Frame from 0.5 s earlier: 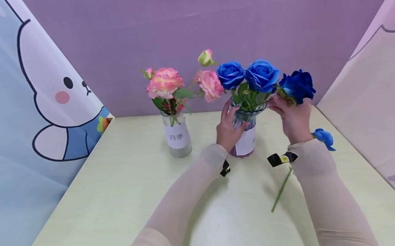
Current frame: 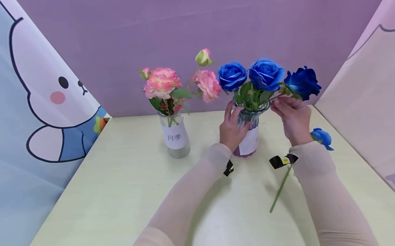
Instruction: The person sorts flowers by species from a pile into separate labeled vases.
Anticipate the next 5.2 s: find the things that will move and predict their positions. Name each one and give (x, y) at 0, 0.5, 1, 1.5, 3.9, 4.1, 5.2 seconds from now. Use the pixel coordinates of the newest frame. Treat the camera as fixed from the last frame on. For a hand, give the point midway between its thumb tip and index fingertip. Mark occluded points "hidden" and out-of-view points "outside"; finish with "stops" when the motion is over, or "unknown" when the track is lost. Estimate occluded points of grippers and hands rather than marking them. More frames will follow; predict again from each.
bright blue rose: (290, 169) (290, 169) (290, 169) (286, 150) (296, 135) (299, 135) (319, 137)
right hand: (276, 99) (286, 123) (304, 152) (294, 163) (303, 146) unknown

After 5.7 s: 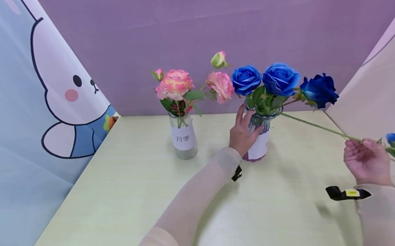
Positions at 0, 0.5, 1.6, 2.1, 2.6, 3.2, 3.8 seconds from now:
bright blue rose: (358, 140) (364, 116) (348, 56) (335, 65) (340, 67) (337, 79) hidden
right hand: (365, 139) (382, 116) (334, 61) (314, 84) (323, 78) (310, 92) unknown

